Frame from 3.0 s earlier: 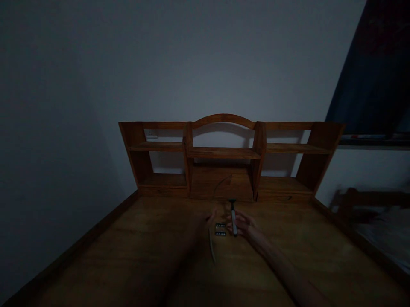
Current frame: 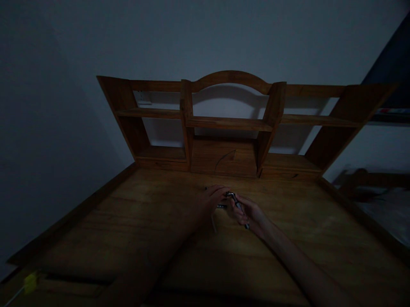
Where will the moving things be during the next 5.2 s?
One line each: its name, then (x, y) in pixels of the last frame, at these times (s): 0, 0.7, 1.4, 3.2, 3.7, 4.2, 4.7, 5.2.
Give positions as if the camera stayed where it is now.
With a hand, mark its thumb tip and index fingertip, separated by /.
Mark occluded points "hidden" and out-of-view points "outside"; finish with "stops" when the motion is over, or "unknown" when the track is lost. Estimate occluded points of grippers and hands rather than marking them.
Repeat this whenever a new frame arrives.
silver and black razor handle: (240, 211) (242, 209) (245, 207) (259, 193) stops
dark razor blade cartridge: (228, 194) (225, 193) (218, 186) (220, 189) (220, 189) (216, 186) (222, 194) (223, 198)
left hand: (222, 197)/(230, 190) (225, 197)/(229, 193) (219, 191)/(221, 186) unknown
right hand: (236, 196)/(233, 204) (238, 194)/(236, 202) (244, 191)/(240, 197) (260, 181)/(252, 180) (260, 182)/(253, 181) stops

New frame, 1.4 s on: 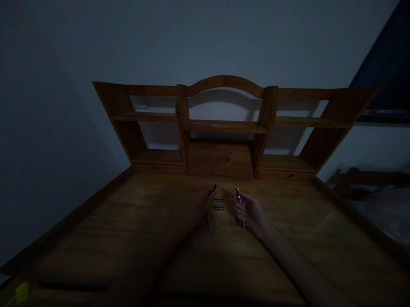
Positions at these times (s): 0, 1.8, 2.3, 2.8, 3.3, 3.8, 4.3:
silver and black razor handle: (240, 208) (255, 194) stops
dark razor blade cartridge: (215, 188) (216, 190) (216, 190) (213, 188) (218, 195) (219, 199) (221, 201)
right hand: (239, 192)/(236, 198) (255, 182)/(248, 181) stops

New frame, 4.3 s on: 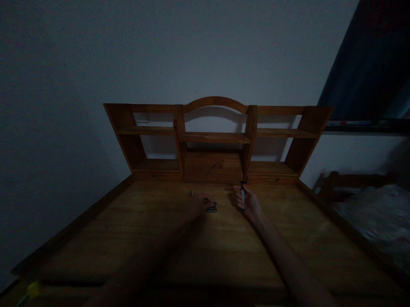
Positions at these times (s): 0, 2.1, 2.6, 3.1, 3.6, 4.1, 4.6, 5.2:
silver and black razor handle: (243, 197) (254, 192) (247, 199) (246, 198) (252, 193) (243, 199) stops
long flat white stick: (192, 205) (219, 183) (226, 181) (222, 178) (227, 180) (228, 180) (226, 181) (224, 182)
left hand: (214, 204)/(213, 204) (214, 191)/(216, 190) (223, 200)/(223, 197) (223, 205)/(223, 200) (224, 201)/(224, 197) (224, 200)/(224, 195) unknown
right hand: (243, 187)/(236, 187) (249, 187)/(248, 190) (242, 195)/(240, 200) (241, 193)/(234, 202) (246, 189)/(244, 200) (236, 199)/(239, 209) stops

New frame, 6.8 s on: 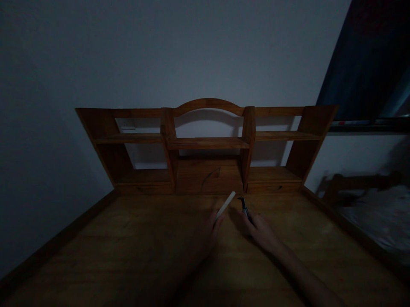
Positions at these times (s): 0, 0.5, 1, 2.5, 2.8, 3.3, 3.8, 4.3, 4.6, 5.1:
silver and black razor handle: (246, 214) (245, 225) (246, 222) (247, 222) (247, 223) (248, 222) stops
right hand: (242, 214)/(240, 218) (239, 216)/(241, 226) (240, 216)/(244, 226) stops

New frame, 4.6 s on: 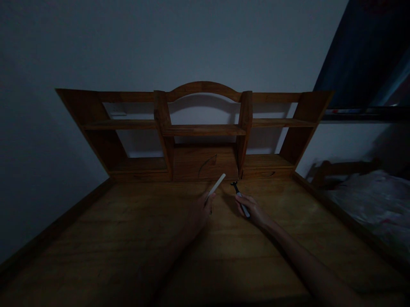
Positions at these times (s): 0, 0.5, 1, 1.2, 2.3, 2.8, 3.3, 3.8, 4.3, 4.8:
silver and black razor handle: (242, 200) (242, 201) (242, 200) (241, 201) (242, 200) (242, 201) (244, 195) (246, 194) (248, 192) (245, 190)
long flat white stick: (212, 190) (215, 191) (218, 194) (216, 194) (210, 190) (214, 191) (217, 194) (218, 194) (218, 194) (221, 196)
left hand: (214, 196)/(216, 197) (215, 197)/(216, 200) (216, 199)/(218, 200) (216, 198)/(216, 200) (213, 195)/(214, 200) (214, 196)/(214, 199) (217, 199)/(217, 207) (219, 199)/(219, 209) stops
right hand: (237, 195)/(239, 207) (237, 195)/(239, 205) (238, 195)/(240, 207) (237, 195)/(240, 208) (238, 194)/(239, 205) (238, 194)/(239, 205) (239, 194)/(237, 199) (240, 193)/(236, 191) (241, 191)/(238, 189) (244, 190)/(237, 186)

